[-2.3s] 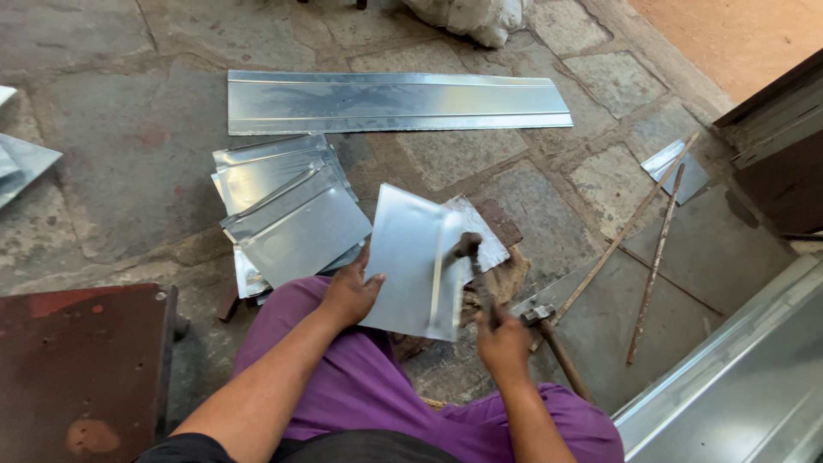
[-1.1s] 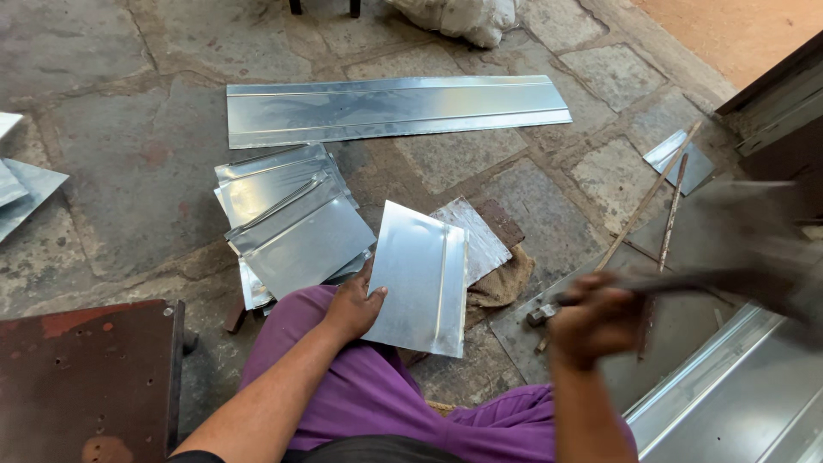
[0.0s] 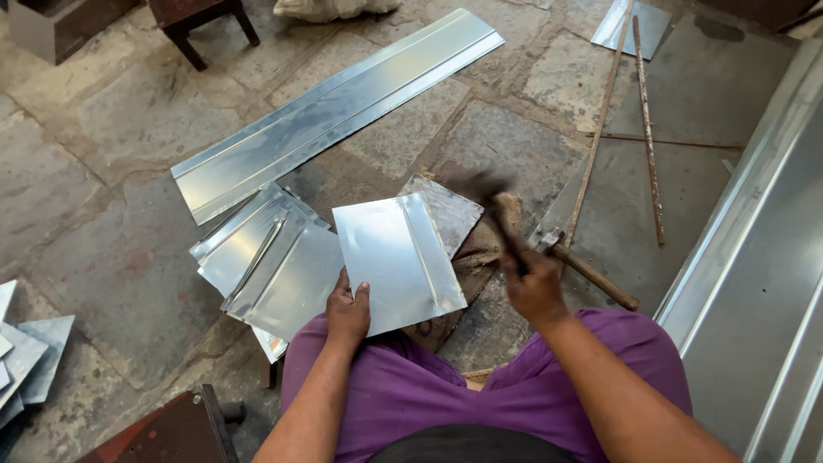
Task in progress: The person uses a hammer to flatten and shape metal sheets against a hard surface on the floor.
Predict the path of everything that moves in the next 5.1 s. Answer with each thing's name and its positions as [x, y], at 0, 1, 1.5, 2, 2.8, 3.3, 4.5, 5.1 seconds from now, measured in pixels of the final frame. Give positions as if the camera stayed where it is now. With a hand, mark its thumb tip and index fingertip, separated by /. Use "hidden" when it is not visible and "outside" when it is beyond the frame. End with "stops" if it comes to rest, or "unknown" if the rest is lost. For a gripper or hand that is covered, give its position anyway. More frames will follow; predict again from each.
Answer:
small rectangular metal sheet with a ridge: [397, 261] [392, 257] [400, 235] [417, 225] [429, 265] [422, 266] stops
ball-peen hammer with dark metal handle: [503, 229] [528, 305] [531, 299] [542, 301] [754, 193] [485, 189] [482, 229] [504, 212]
left hand: [365, 284]/[355, 262] [357, 247]/[354, 256] [361, 239]/[358, 224] [396, 244]/[382, 263] [404, 279]/[368, 269] stops
right hand: [500, 249]/[504, 232] [520, 298]/[519, 310] [523, 293]/[526, 305] [534, 296]/[535, 306] [762, 170]/[737, 172] [499, 218]/[510, 185] [488, 243]/[495, 221] [496, 242]/[499, 223]

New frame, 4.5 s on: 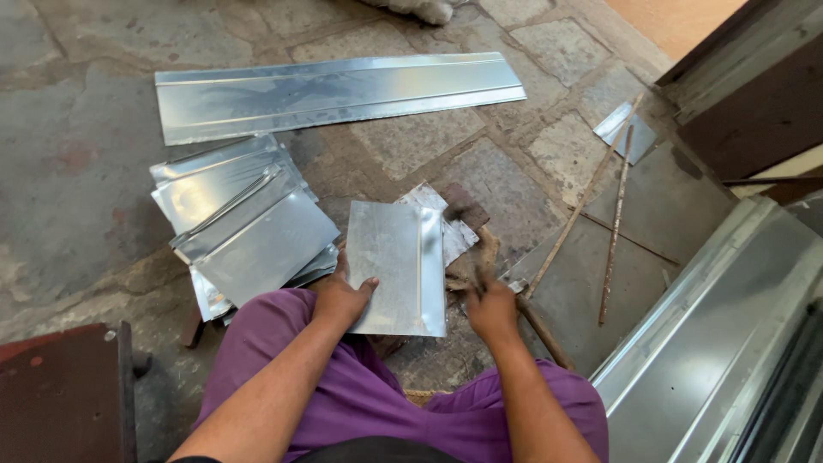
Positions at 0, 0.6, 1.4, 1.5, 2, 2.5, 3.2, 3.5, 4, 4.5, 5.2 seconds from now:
ball-peen hammer with dark metal handle: [476, 255] [507, 246] [480, 236] [520, 207] [478, 246] [555, 256] [510, 259] [586, 198] [490, 256] [655, 263] [464, 239]
right hand: [477, 270]/[489, 252] [491, 271]/[498, 255] [481, 269]/[498, 247] [514, 250]/[535, 229] [484, 274]/[496, 255] [518, 280]/[525, 267] [509, 282]/[509, 281] [563, 258]/[565, 253] [489, 291]/[501, 274] [615, 257]/[611, 253] [473, 234]/[480, 223]

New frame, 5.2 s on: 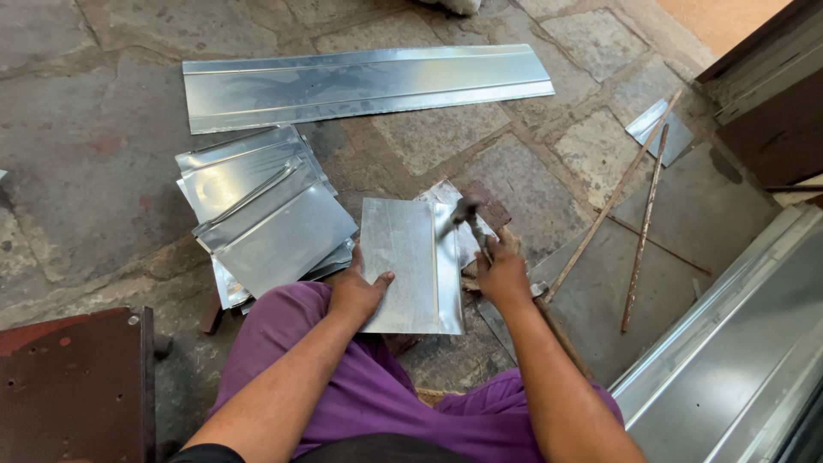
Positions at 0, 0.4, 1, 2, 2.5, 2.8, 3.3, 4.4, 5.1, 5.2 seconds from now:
small rectangular metal sheet with a ridge: [410, 266] [411, 267] [408, 266] [405, 262] [399, 261] [398, 258] [389, 257] [375, 247] stops
ball-peen hammer with dark metal handle: [480, 238] [487, 233] [500, 251] [795, 303] [589, 217] [725, 308] [653, 195] [479, 246] [509, 221] [554, 201]
left hand: [391, 276]/[352, 244] [391, 277]/[352, 244] [389, 275]/[350, 244] [385, 270]/[347, 241] [378, 270]/[340, 237] [375, 267]/[340, 237] [368, 269]/[331, 241] [355, 258]/[320, 231] stops
right hand: [490, 234]/[497, 222] [487, 238]/[496, 221] [488, 264]/[498, 245] [688, 297]/[711, 269] [575, 246]/[595, 227] [661, 297]/[658, 276] [602, 232]/[620, 209] [475, 260]/[491, 237] [500, 246]/[515, 226] [542, 242]/[556, 219]

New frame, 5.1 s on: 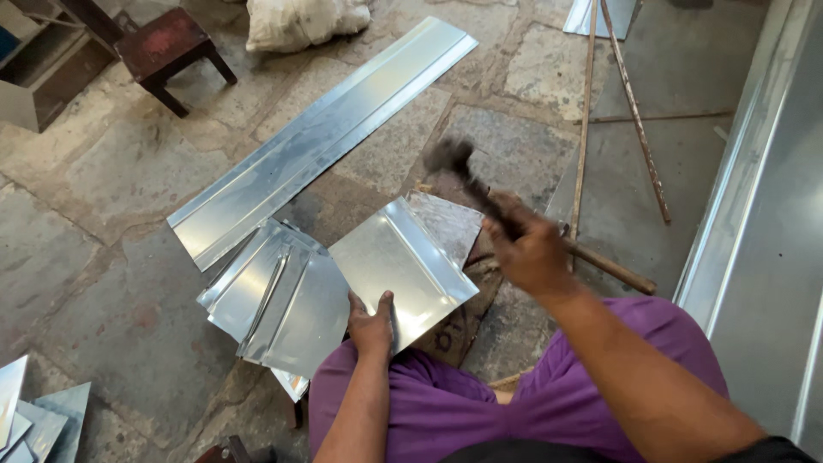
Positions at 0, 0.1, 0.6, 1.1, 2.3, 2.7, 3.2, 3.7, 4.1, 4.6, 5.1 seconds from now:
small rectangular metal sheet with a ridge: [401, 273] [402, 272] [402, 273] [402, 270] [399, 271] [391, 273] [391, 267] stops
ball-peen hammer with dark metal handle: [481, 195] [500, 161] [471, 240] [508, 248] [604, 204] [488, 194] [474, 257] [537, 257] [508, 172] [465, 243] [483, 269]
right hand: [485, 221]/[491, 196] [509, 202]/[513, 173] [476, 253]/[482, 232] [494, 259]/[490, 247] [559, 241]/[560, 208] [500, 227]/[502, 207] [480, 271]/[481, 252] [513, 271]/[513, 245] [515, 223]/[514, 195] [475, 267]/[480, 241] [486, 281]/[485, 266]

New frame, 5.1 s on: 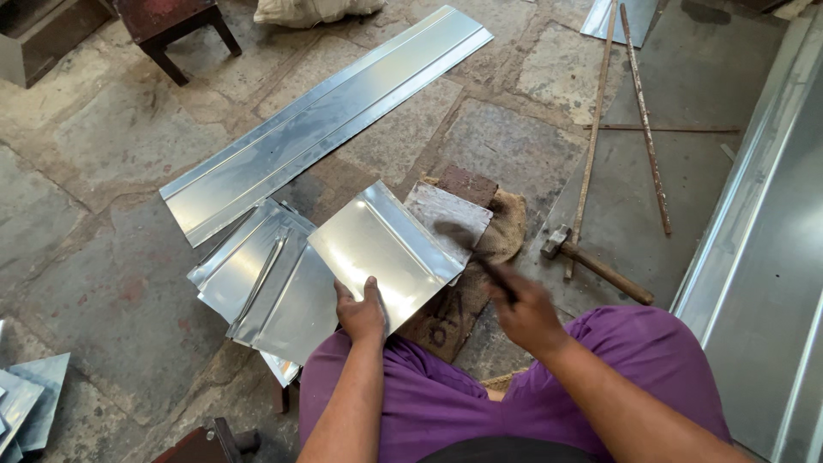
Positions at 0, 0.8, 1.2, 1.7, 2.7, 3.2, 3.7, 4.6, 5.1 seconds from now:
small rectangular metal sheet with a ridge: [383, 257] [381, 255] [383, 256] [381, 253] [386, 256] [420, 261] [410, 268] stops
ball-peen hammer with dark metal handle: [486, 265] [475, 264] [624, 207] [540, 211] [503, 278] [560, 302] [548, 301] [566, 302] [568, 302]
left hand: [372, 279]/[334, 279] [371, 279]/[333, 280] [374, 278]/[335, 279] [371, 279]/[334, 279] [376, 277]/[336, 275] [395, 289]/[367, 271] outside/[303, 459] outside outside
right hand: [489, 278]/[488, 262] [489, 283]/[490, 264] [582, 257]/[580, 221] [538, 254]/[535, 243] [513, 299]/[516, 291] [544, 291]/[556, 303] [533, 292]/[542, 301] [556, 287]/[557, 298] [557, 285]/[559, 300]

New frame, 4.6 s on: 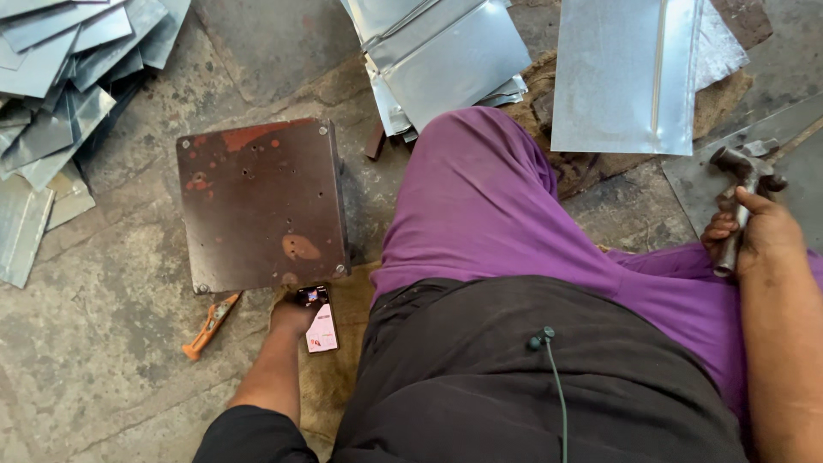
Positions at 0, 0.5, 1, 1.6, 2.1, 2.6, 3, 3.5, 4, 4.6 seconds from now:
small rectangular metal sheet with a ridge: [626, 67] [626, 67] [626, 67] [626, 67] [623, 76] [610, 74] [607, 79] [608, 80] [618, 92] [622, 97]
ball-peen hammer with dark metal handle: [738, 210] [740, 211] [737, 212] [734, 217] [744, 201] outside [766, 58] [782, 37] outside [755, 48]
left hand: [324, 297]/[304, 295] [326, 295]/[302, 297] [336, 310]/[326, 308] [367, 301]/[373, 301] [592, 104]/[535, 70] [572, 118]/[535, 73] [571, 119]/[535, 74] [572, 122]/[535, 77] [575, 133]/[547, 84] [584, 129]/[555, 81]
right hand: [741, 189]/[731, 201] [743, 188]/[732, 204] [741, 191]/[729, 208] [741, 196]/[727, 213] [725, 198]/[723, 204] outside [744, 108]/[783, 71] [746, 105]/[793, 65] outside [744, 92]/[764, 70]

